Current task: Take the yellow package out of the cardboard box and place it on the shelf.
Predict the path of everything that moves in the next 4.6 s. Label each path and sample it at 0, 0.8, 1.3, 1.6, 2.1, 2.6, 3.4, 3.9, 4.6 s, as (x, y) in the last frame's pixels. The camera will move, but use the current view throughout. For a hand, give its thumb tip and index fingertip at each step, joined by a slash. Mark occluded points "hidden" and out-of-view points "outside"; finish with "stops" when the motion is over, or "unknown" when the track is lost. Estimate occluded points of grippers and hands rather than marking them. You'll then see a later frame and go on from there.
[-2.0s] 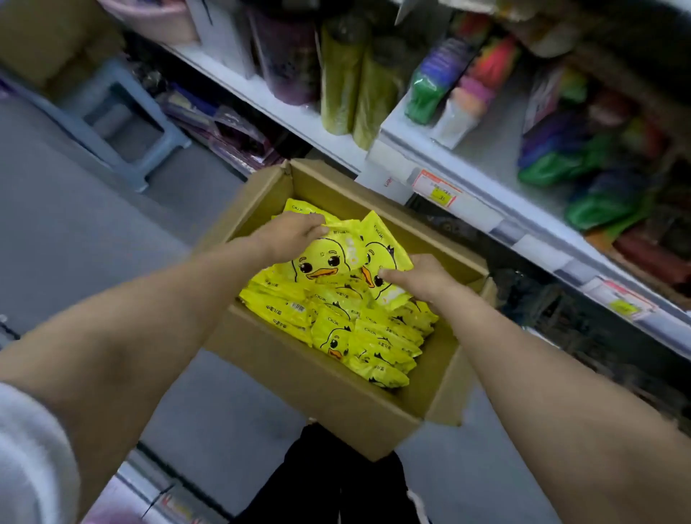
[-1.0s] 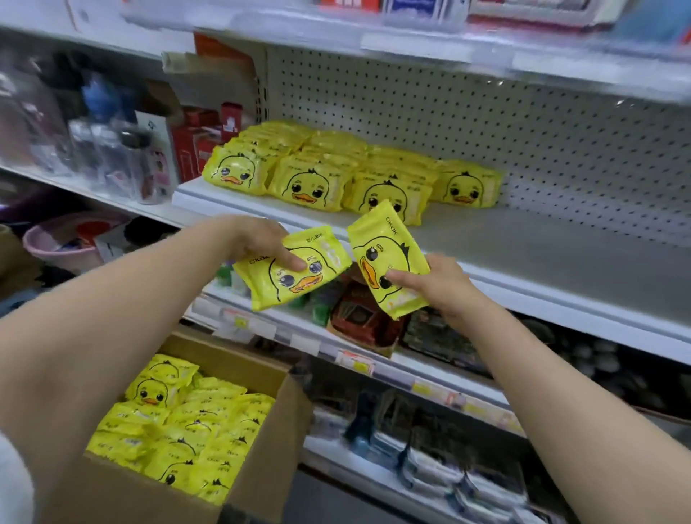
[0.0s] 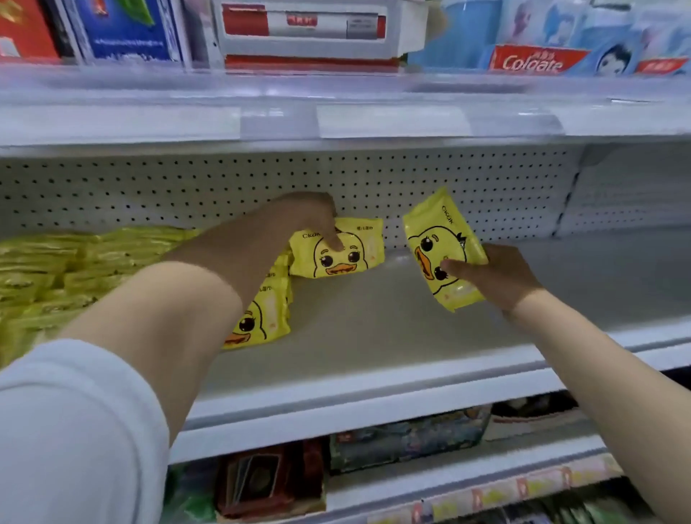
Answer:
yellow duck wipes pack: (338, 248) (330, 256) (306, 260) hidden hidden hidden hidden hidden hidden
yellow duck wipes pack: (445, 251) (401, 239) (358, 258) (333, 267) (322, 265) stops
left hand: (341, 250)/(325, 233) (330, 262)/(326, 240) (361, 242)/(365, 209) (329, 270)/(328, 246) (326, 266)/(319, 226) (321, 286)/(297, 240) outside outside outside
right hand: (441, 264)/(446, 266) (404, 253)/(408, 245) (364, 264)/(367, 250) (343, 263)/(351, 238) (361, 267)/(372, 237) (365, 295)/(358, 247) outside outside outside

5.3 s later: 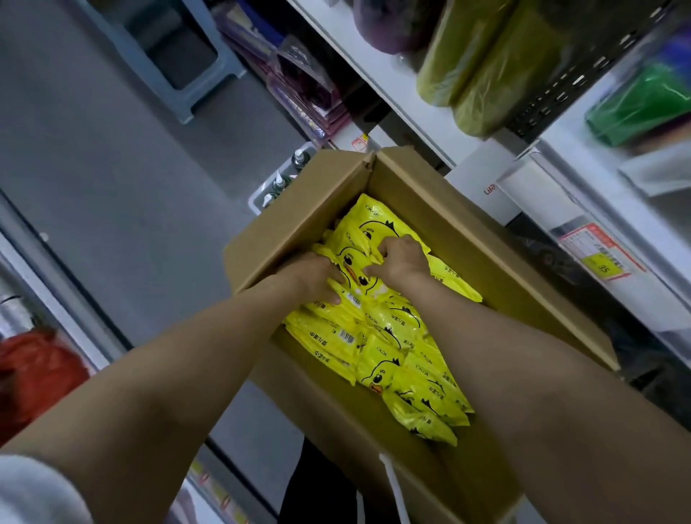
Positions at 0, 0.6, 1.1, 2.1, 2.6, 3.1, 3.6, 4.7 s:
yellow duck wipes pack: (337, 294) (377, 311) (586, 489) hidden hidden hidden hidden hidden
yellow duck wipes pack: (361, 268) (457, 296) outside hidden hidden hidden hidden hidden
left hand: (340, 300)/(345, 279) (384, 274)/(360, 293) outside/(598, 496) unknown
right hand: (364, 270)/(380, 255) (460, 296)/(471, 300) outside/(684, 505) unknown

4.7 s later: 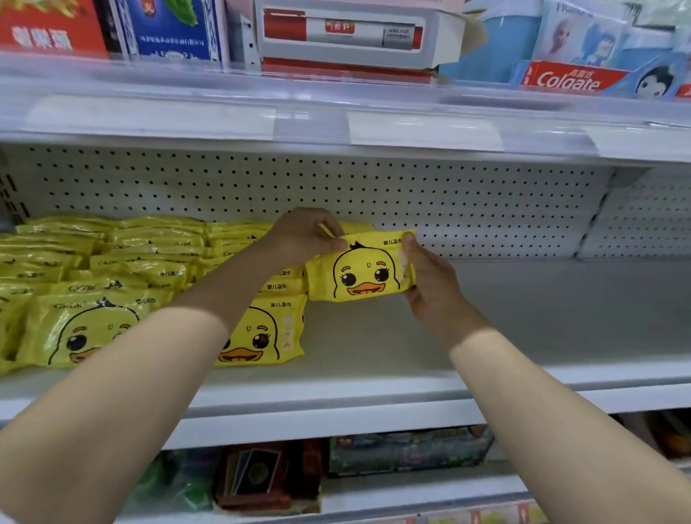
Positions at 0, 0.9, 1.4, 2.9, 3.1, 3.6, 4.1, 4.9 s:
yellow duck wipes pack: (362, 266) (351, 278) stops
left hand: (349, 245)/(342, 236) (353, 280)/(354, 251) (360, 279)/(354, 233) outside outside outside outside outside
right hand: (399, 238)/(393, 247) (403, 255)/(401, 251) (384, 274)/(396, 244) outside outside outside outside outside

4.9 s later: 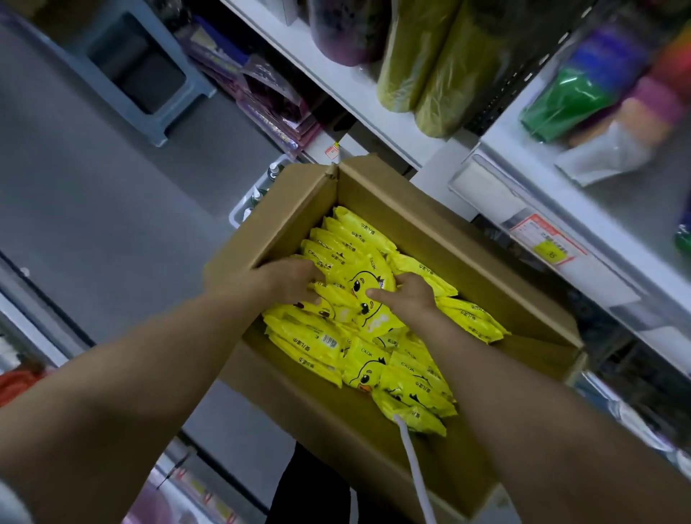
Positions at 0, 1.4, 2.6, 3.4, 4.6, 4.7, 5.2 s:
yellow duck wipes pack: (370, 294) outside hidden hidden hidden hidden hidden

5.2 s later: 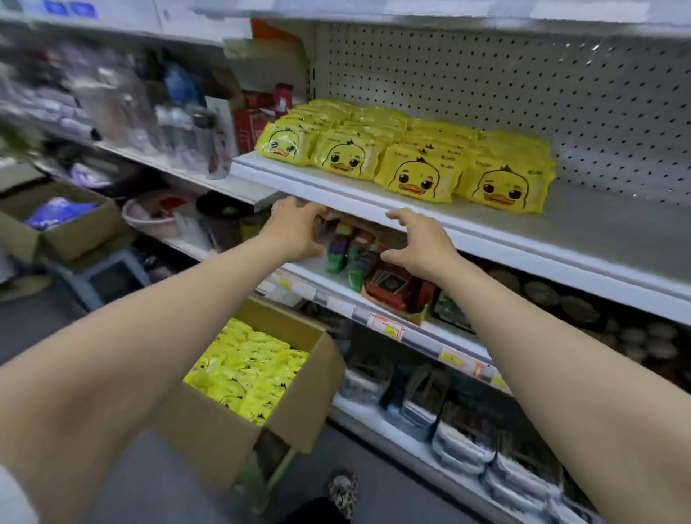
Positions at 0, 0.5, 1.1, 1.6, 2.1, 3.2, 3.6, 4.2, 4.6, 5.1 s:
yellow duck wipes pack: hidden hidden (197, 358) (197, 358) (199, 347) (190, 349) (188, 367) (205, 358) (223, 325) (299, 311)
yellow duck wipes pack: hidden hidden hidden (209, 356) (205, 353) (236, 369) (248, 377) (251, 379) (274, 347) (364, 365)
left hand: (326, 252)/(320, 209) (237, 305)/(235, 270) (168, 337)/(178, 325) (172, 360)/(184, 349) (192, 332)/(198, 333) (177, 382)/(184, 382) (202, 355)/(200, 357) (200, 353)/(209, 343) (224, 313)/(229, 302) (303, 316)/(300, 309)
right hand: (379, 253)/(388, 213) (298, 303)/(299, 271) (209, 339)/(223, 328) (205, 358)/(220, 353) (190, 354)/(211, 351) (234, 367)/(252, 368) (244, 370)/(264, 377) (243, 372)/(276, 372) (264, 350)/(285, 352) (357, 374)/(372, 376)

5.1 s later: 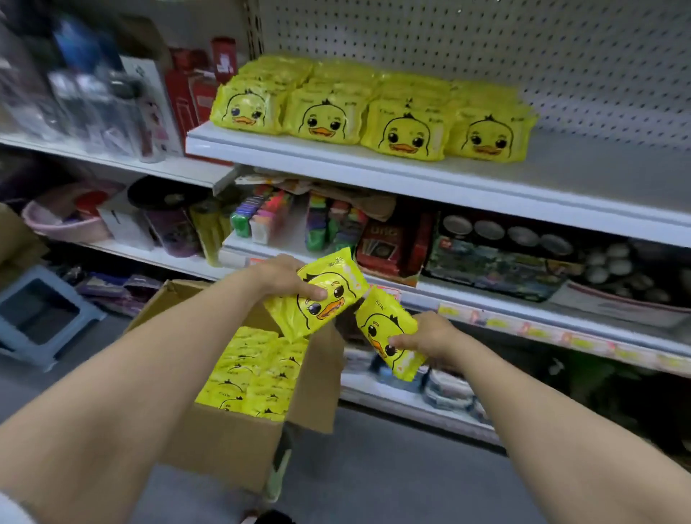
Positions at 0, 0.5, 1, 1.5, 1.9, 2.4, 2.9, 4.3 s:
yellow duck wipes pack: (318, 293) (424, 201) (501, 133) (488, 141) (474, 142) hidden hidden hidden
yellow duck wipes pack: (390, 333) (479, 283) (539, 211) (555, 177) (545, 164) (500, 163) (485, 158) (485, 158)
left hand: (327, 298)/(319, 291) (448, 213)/(423, 190) (522, 132)/(506, 110) (498, 147)/(497, 129) (494, 140)/(500, 114) (506, 145)/(505, 125) (500, 143)/(491, 117) (206, 259)/(192, 229)
right hand: (387, 343)/(399, 342) (493, 296)/(498, 293) (553, 207)/(559, 206) (568, 171)/(575, 160) (561, 156)/(564, 147) (512, 150)/(516, 142) (504, 151)/(536, 112) (247, 252)/(257, 220)

